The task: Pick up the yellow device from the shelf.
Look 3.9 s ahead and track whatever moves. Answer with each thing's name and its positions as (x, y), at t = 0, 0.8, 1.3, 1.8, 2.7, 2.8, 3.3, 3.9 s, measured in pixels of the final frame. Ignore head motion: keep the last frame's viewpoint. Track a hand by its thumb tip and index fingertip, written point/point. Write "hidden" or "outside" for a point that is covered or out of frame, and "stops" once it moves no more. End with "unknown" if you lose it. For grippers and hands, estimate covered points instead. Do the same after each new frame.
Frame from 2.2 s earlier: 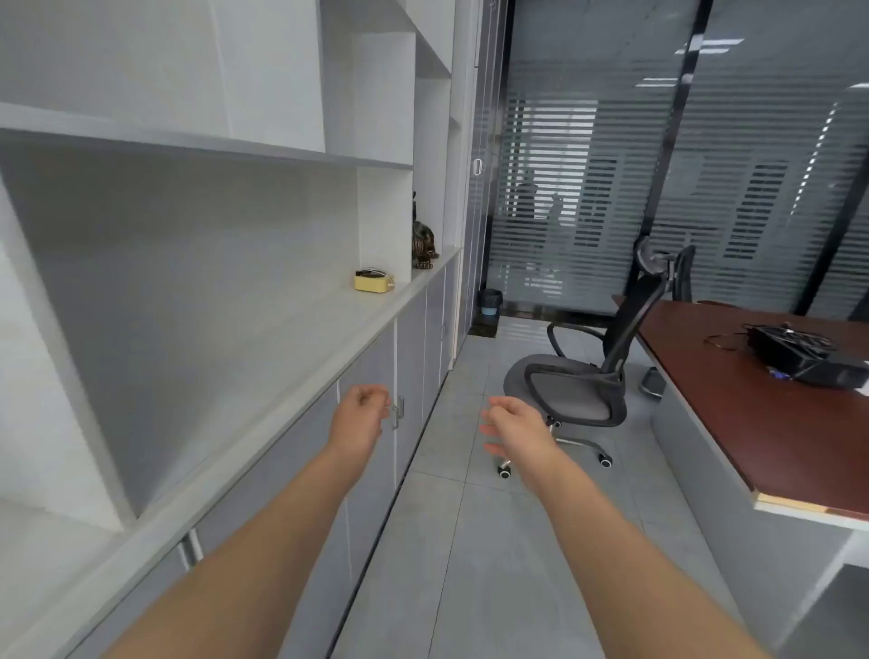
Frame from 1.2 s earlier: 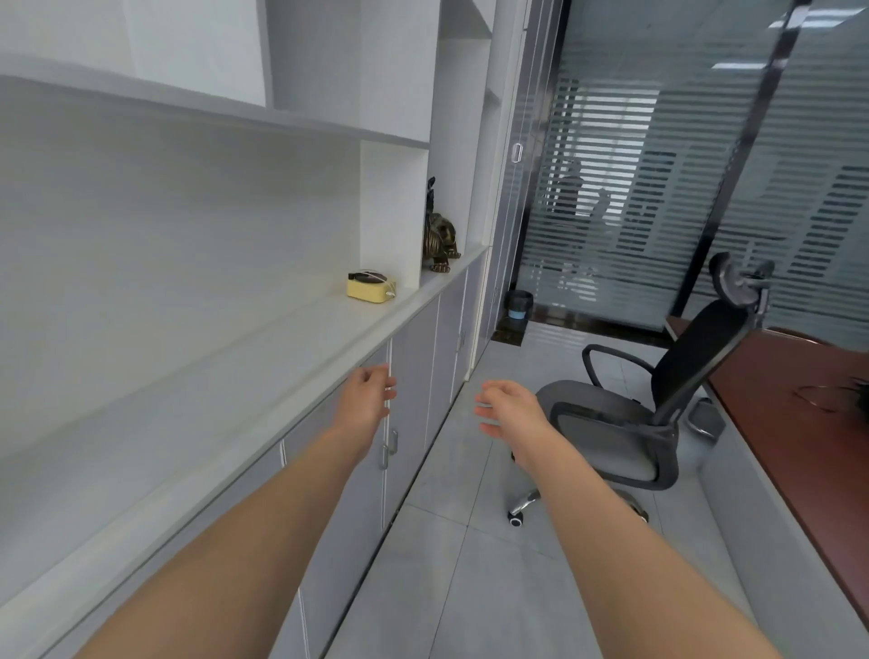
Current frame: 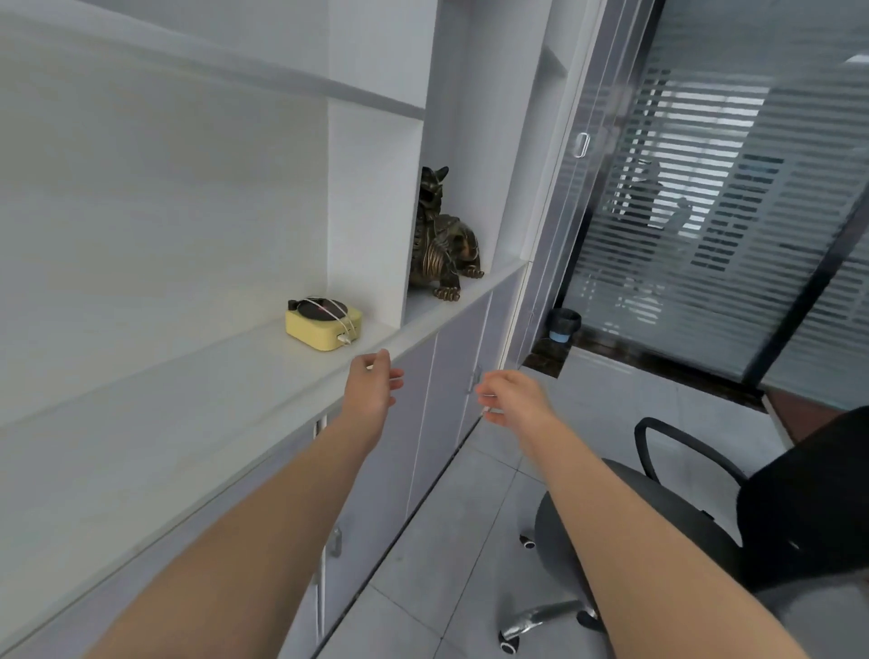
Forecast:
yellow record-player-style speaker: (323, 323) (323, 323) (323, 323) (325, 323) (315, 316) (316, 312) (324, 298) (347, 297)
left hand: (379, 349)/(382, 356) (324, 296)/(324, 302) (292, 308)/(272, 317) (309, 314)/(317, 327) (312, 312)/(292, 316) (313, 310)/(293, 311) (323, 285)/(296, 298) (361, 272)/(330, 295)
right hand: (483, 389)/(478, 381) (378, 299)/(374, 301) (341, 299)/(345, 307) (327, 297)/(337, 323) (326, 296)/(325, 314) (328, 293)/(326, 312) (336, 281)/(336, 296) (359, 279)/(356, 297)

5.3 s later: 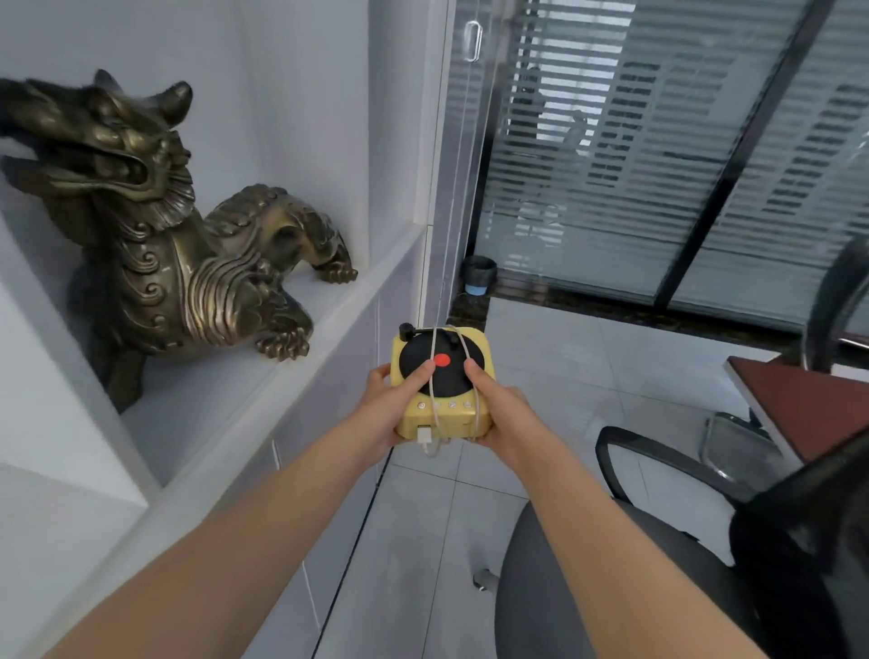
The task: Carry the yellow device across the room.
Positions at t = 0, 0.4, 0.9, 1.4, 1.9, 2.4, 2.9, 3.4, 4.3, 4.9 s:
yellow record-player-style speaker: (443, 382) (473, 344) (489, 305) (501, 277) (527, 245) (545, 232) (562, 222) (597, 211) (640, 199) (667, 199)
left hand: (432, 361)/(399, 367) (466, 323)/(436, 333) (485, 286)/(457, 295) (498, 261)/(478, 272) (524, 231)/(507, 241) (541, 217)/(527, 227) (559, 207)/(550, 217) (596, 196)/(588, 207) (639, 186)/(635, 196) (667, 187)/(665, 197)
right hand: (459, 363)/(456, 385) (489, 326)/(481, 349) (504, 291)/(495, 310) (513, 263)/(507, 280) (538, 232)/(531, 248) (552, 219)/(551, 238) (567, 207)/(569, 230) (603, 199)/(604, 219) (645, 188)/(645, 205) (672, 189)/(671, 205)

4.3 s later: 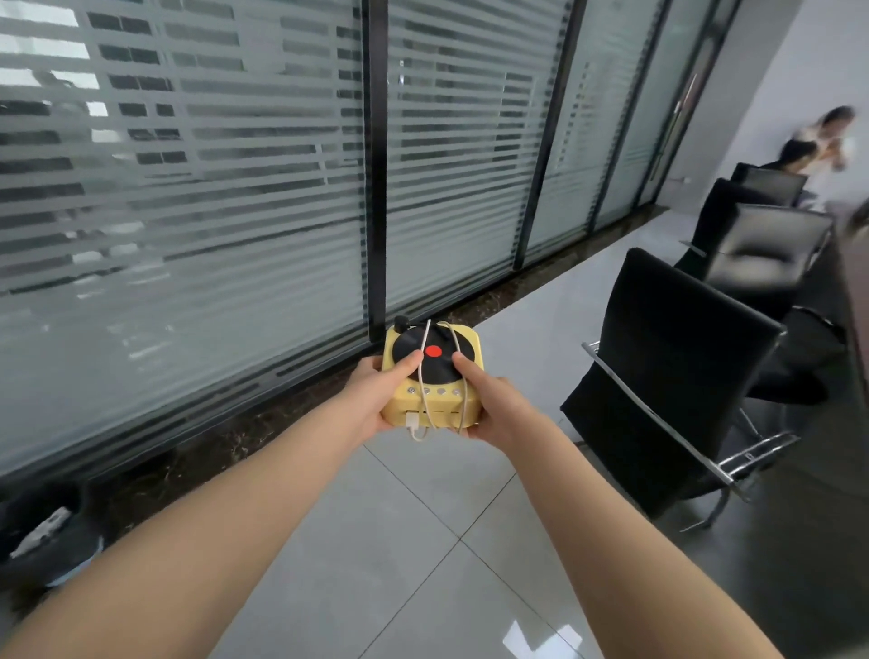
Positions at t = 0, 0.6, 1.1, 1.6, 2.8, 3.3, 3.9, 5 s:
yellow record-player-style speaker: (433, 374) (435, 303) (460, 253) (471, 227) (523, 197) (540, 192) (555, 185) (596, 172)
left hand: (423, 352)/(406, 362) (429, 284)/(422, 295) (454, 237)/(448, 247) (466, 214)/(459, 222) (521, 185)/(514, 194) (539, 181)/(532, 189) (553, 176)/(548, 183) (595, 164)/(590, 170)
right hand: (445, 357)/(453, 383) (444, 289)/(452, 316) (467, 240)/(472, 264) (476, 215)/(480, 237) (529, 188)/(530, 205) (546, 184)/(545, 199) (560, 177)/(559, 192) (601, 166)/(600, 178)

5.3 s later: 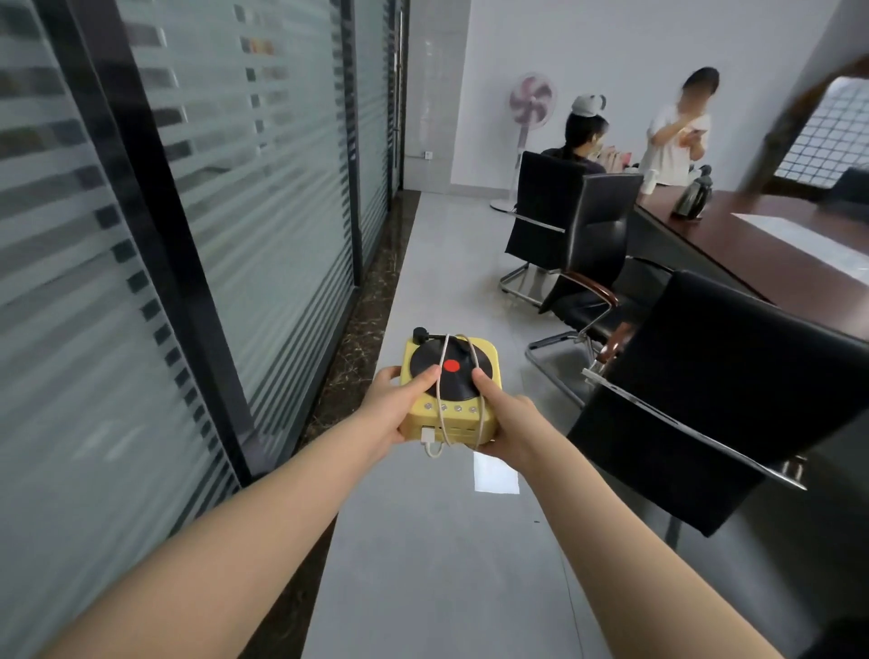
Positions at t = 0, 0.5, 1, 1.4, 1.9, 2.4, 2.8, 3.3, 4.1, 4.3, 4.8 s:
yellow record-player-style speaker: (451, 387) (444, 309) (448, 252) (437, 219) (427, 202) (440, 183) (440, 173) (434, 161) (436, 151) (441, 145) (443, 140)
left hand: (439, 366)/(415, 367) (435, 288)/(417, 298) (441, 234)/(429, 244) (431, 205)/(420, 214) (422, 189)/(413, 200) (435, 171)/(426, 181) (437, 161)/(429, 170) (431, 151)/(424, 159) (433, 142)/(427, 150) (438, 136)/(432, 144) (441, 131)/(435, 139)
right hand: (465, 373)/(468, 400) (453, 292)/(458, 320) (456, 239)/(459, 263) (444, 208)/(447, 230) (433, 192)/(435, 210) (444, 174)/(445, 191) (445, 165)/(446, 180) (438, 154)/(440, 169) (439, 143)/(440, 157) (444, 138)/(446, 151) (446, 132)/(448, 146)

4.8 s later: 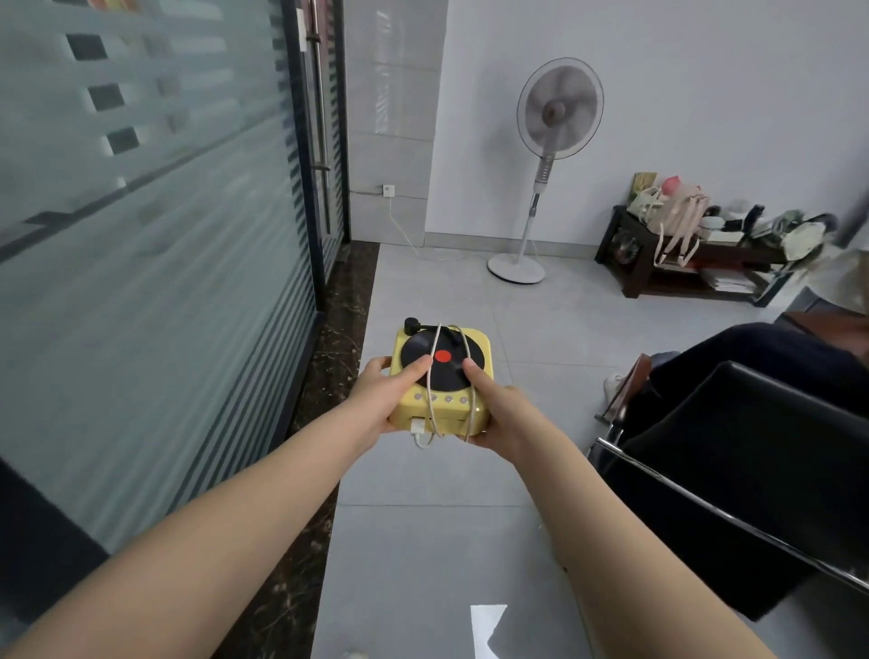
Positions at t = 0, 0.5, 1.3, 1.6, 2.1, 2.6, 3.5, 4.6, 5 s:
yellow record-player-style speaker: (441, 379) (422, 280) (456, 207) (465, 197) (474, 178) (499, 173) (562, 169) (623, 163) (647, 164)
left hand: (429, 355)/(404, 360) (412, 259)/(397, 267) (450, 190)/(437, 201) (460, 180)/(449, 192) (470, 163)/(462, 174) (496, 160)/(490, 169) (561, 156)/(556, 165) (623, 153)/(618, 159) (648, 153)/(643, 162)
right hand: (454, 360)/(460, 390) (432, 267)/(435, 295) (462, 192)/(467, 220) (471, 186)/(470, 208) (480, 168)/(479, 188) (505, 164)/(503, 182) (568, 161)/(568, 179) (629, 157)/(625, 172) (653, 157)/(650, 172)

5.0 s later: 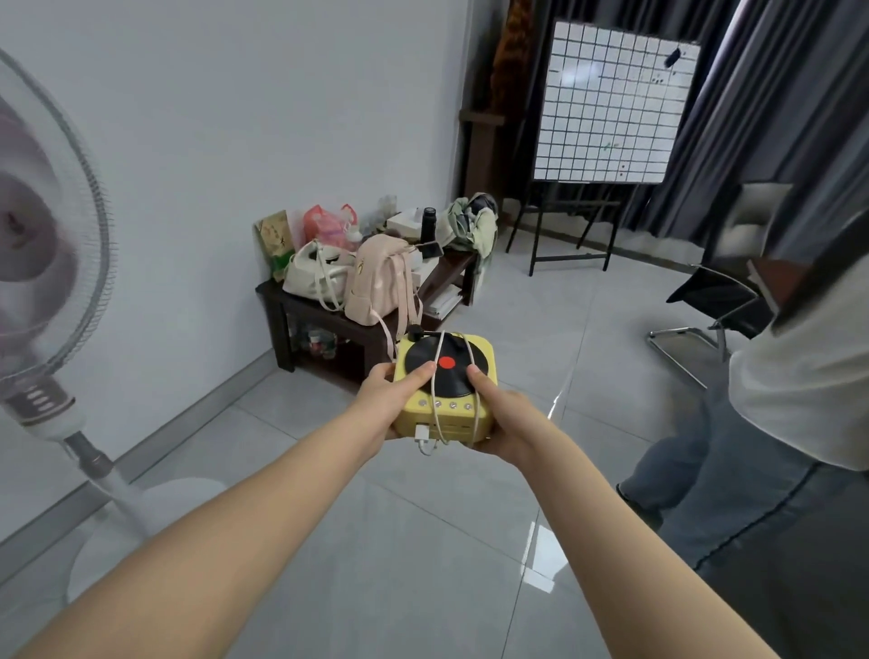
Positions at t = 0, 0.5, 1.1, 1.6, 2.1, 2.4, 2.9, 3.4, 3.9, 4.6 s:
yellow record-player-style speaker: (445, 386) (455, 301) (486, 261) (532, 235) (563, 217) (580, 201) (607, 198) (667, 197) (719, 207) (790, 220)
left hand: (435, 360)/(409, 366) (449, 279)/(433, 288) (480, 242)/(470, 252) (529, 217)/(515, 227) (562, 202)/(550, 211) (579, 187)/(569, 196) (607, 186)/(598, 195) (669, 185)/(660, 195) (722, 195)/(716, 203) (795, 209)/(792, 222)
right hand: (460, 369)/(460, 397) (468, 286)/(467, 314) (493, 247)/(496, 274) (540, 224)/(538, 247) (572, 209)/(568, 229) (587, 192)/(584, 211) (614, 191)/(608, 208) (675, 191)/(667, 203) (727, 198)/(720, 215) (797, 211)/(786, 226)

